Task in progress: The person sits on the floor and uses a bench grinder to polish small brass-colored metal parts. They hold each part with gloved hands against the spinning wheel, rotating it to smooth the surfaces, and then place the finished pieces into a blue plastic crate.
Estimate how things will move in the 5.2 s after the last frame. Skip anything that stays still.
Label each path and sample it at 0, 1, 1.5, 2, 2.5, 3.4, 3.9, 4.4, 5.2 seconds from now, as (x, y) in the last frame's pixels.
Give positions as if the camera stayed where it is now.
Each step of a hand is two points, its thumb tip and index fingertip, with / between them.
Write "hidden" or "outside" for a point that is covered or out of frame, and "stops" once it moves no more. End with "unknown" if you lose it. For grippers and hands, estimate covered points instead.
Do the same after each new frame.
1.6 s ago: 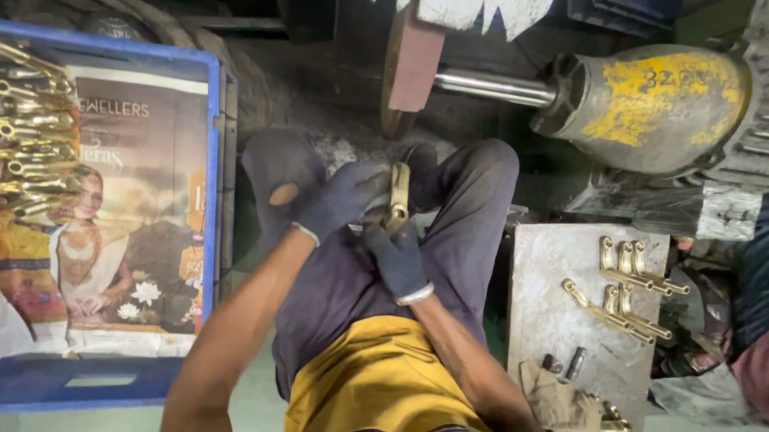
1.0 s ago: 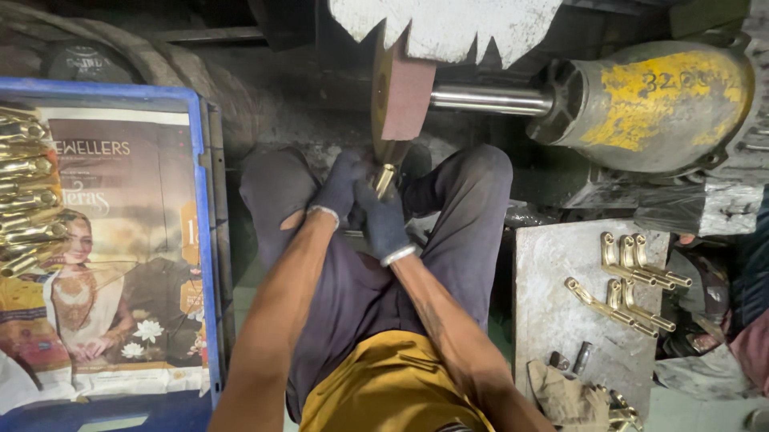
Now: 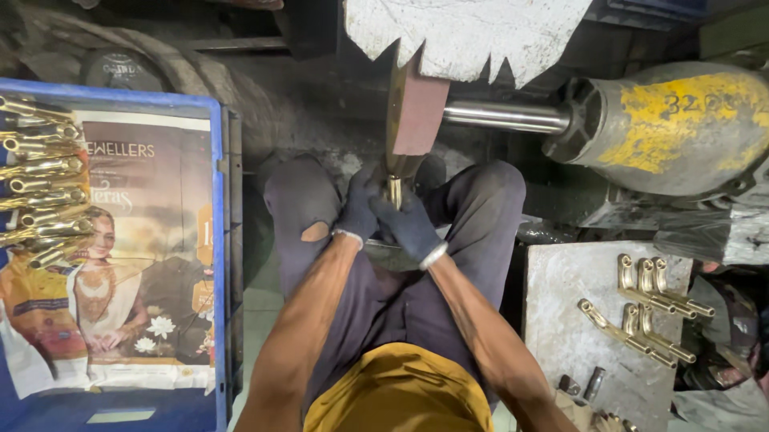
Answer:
brass lever handle: (394, 190) (431, 293) (420, 229) (393, 175) (397, 177) (445, 301) (410, 204) (397, 175) (398, 171)
left hand: (390, 188)/(394, 173) (407, 279)/(429, 256) (341, 251)/(370, 219) (331, 184)/(348, 166) (348, 195)/(359, 181) (414, 308)/(412, 278) (385, 231)/(379, 201) (377, 201)/(371, 184) (382, 208)/(373, 193)
right hand: (371, 201)/(379, 205) (403, 324)/(408, 296) (428, 248)/(426, 232) (395, 191)/(392, 183) (398, 194)/(399, 185) (481, 343)/(482, 283) (462, 240)/(457, 193) (439, 192)/(438, 162) (439, 179)/(434, 168)

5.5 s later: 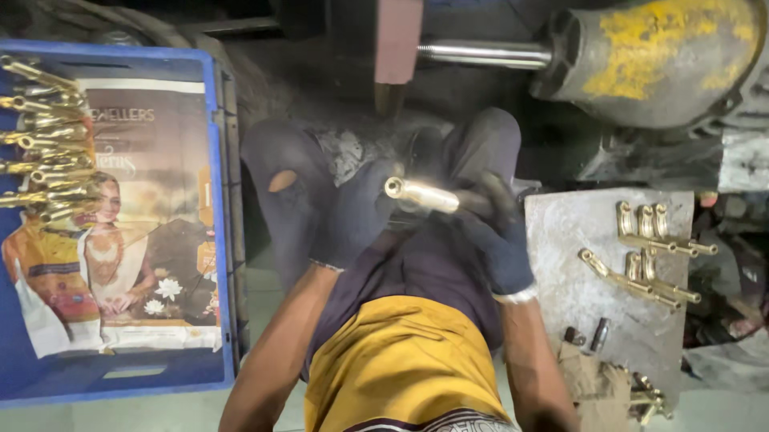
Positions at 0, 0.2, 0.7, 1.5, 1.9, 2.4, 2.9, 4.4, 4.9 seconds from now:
brass lever handle: (421, 194) (451, 223) (443, 239) (467, 253) (427, 252) (429, 242) (384, 164) (405, 140) (409, 139)
short steel holding rod: (600, 334) (600, 334) (591, 316) (567, 261) (456, 255) (481, 236) (419, 158) (429, 144) (436, 143)
left hand: (392, 191)/(395, 171) (421, 204)/(432, 187) (430, 230)/(442, 211) (438, 243)/(453, 221) (394, 259)/(402, 234) (387, 254)/(402, 223) (334, 171)/(337, 148) (365, 142)/(365, 144) (361, 140)/(367, 142)
right hand: (466, 222)/(482, 179) (559, 259)/(574, 243) (593, 331)/(606, 326) (567, 283)/(571, 251) (477, 279)/(469, 244) (486, 243)/(476, 220) (427, 162)/(425, 157) (439, 135)/(438, 144) (439, 143)/(439, 139)

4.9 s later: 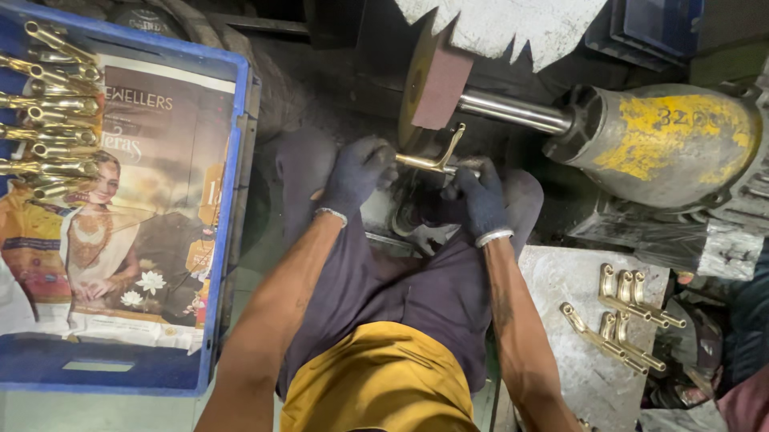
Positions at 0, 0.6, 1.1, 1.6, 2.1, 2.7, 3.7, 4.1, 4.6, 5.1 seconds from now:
brass lever handle: (431, 161) (409, 158) (405, 158) (400, 157) (418, 159) (404, 156) (402, 160) (420, 167) stops
short steel holding rod: (458, 170) (440, 167) (437, 165) (432, 162) (450, 165) (438, 162) (431, 162) (447, 166) (439, 167) (440, 169)
left hand: (385, 152)/(389, 155) (372, 149)/(379, 146) (371, 149)/(378, 147) (363, 151)/(371, 150) (383, 148)/(389, 151) (368, 149)/(375, 148) (366, 146)/(371, 154) (382, 148)/(384, 149) (375, 148)/(373, 149) (382, 139)/(382, 158)
right hand: (459, 170)/(460, 167) (449, 163)/(448, 169) (446, 162)/(448, 165) (442, 156)/(439, 160) (460, 158)/(455, 164) (446, 160)/(445, 160) (441, 159)/(441, 159) (457, 160)/(455, 163) (453, 158)/(446, 164) (458, 153)/(450, 171)

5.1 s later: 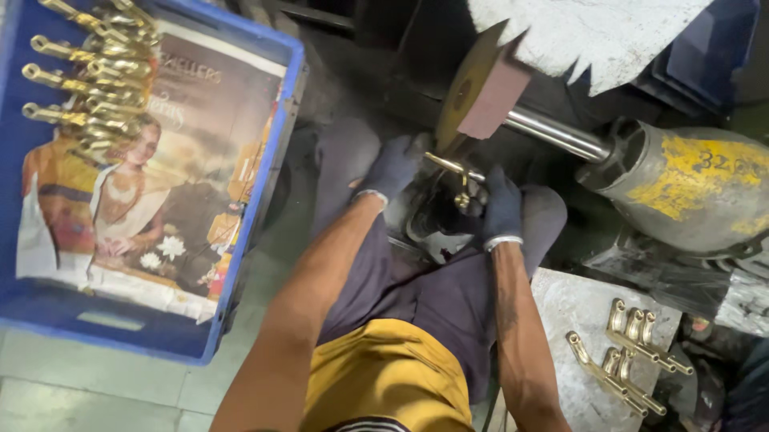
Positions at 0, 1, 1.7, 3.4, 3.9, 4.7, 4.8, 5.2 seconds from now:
brass lever handle: (453, 170) (90, 170) (106, 147) hidden hidden (96, 141) stops
short steel holding rod: (478, 178) (466, 239) (457, 235) (576, 399) (582, 431) stops
brass lever handle: (594, 371) (594, 371) (594, 371) (594, 371) (568, 334) (461, 204) (461, 200) (463, 183)
left hand: (425, 139)/(419, 158) (97, 199)/(85, 185) (50, 143)/(68, 138) (394, 193)/(417, 158) (498, 316)/(530, 284) (435, 196)/(452, 180) (430, 195)/(449, 180) (444, 178)/(456, 172)
right hand: (497, 167)/(485, 182) (488, 241)/(480, 239) (479, 242)/(477, 237) (573, 399)/(590, 408) (598, 371)/(599, 361) (471, 221)/(491, 217) (469, 213)/(487, 208) (465, 187)/(480, 180)

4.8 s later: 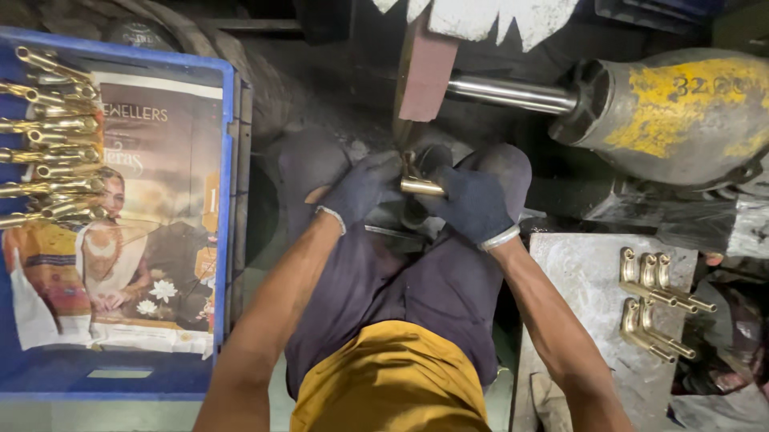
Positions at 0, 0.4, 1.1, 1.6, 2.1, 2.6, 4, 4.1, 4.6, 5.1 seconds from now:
brass lever handle: (418, 182) (420, 164) (420, 159) (433, 257) (425, 250) (398, 193) (421, 239) (424, 259) (404, 257) (406, 162)
left hand: (387, 184)/(403, 164) (399, 162)/(410, 153) (395, 165)/(406, 159) (405, 297)/(426, 260) (410, 294)/(407, 267) (380, 195)/(377, 192) (390, 263)/(382, 252) (390, 290)/(390, 273) (380, 294)/(370, 257) (402, 169)/(400, 141)
right hand: (421, 197)/(441, 185) (412, 170)/(430, 158) (408, 182)/(415, 168) (449, 301)/(455, 267) (468, 247)/(454, 222) (412, 179)/(395, 168) (438, 212)/(423, 198) (441, 235)/(426, 214) (460, 287)/(455, 245) (448, 190)/(448, 169)

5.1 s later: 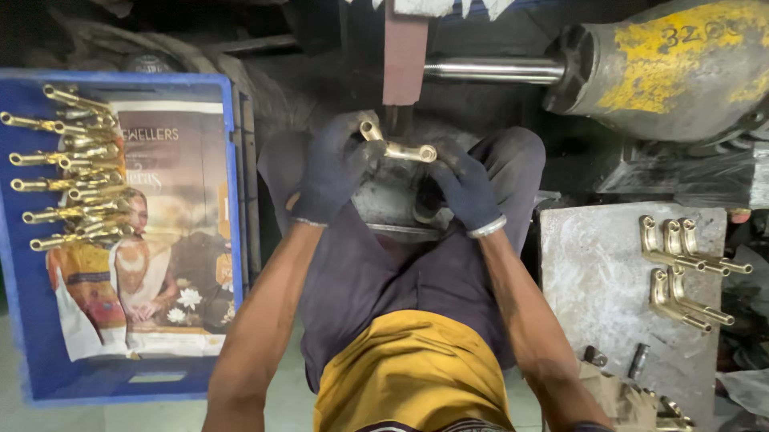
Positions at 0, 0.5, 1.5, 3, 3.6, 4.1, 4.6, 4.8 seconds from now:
brass lever handle: (394, 146) (383, 135) (394, 137) (366, 153) (374, 168) (374, 164) (396, 177) (440, 198)
left hand: (382, 146)/(377, 120) (367, 123)/(361, 101) (384, 107)/(382, 94) (353, 117)/(344, 120) (349, 172)/(346, 164) (351, 158)/(348, 161) (363, 190)/(361, 179) (420, 238)/(428, 218)
right hand: (435, 166)/(433, 147) (417, 150)/(416, 139) (436, 150)/(432, 136) (415, 156)/(410, 151) (412, 168)/(410, 162) (401, 146)/(402, 155) (436, 167)/(423, 158) (418, 254)/(419, 213)

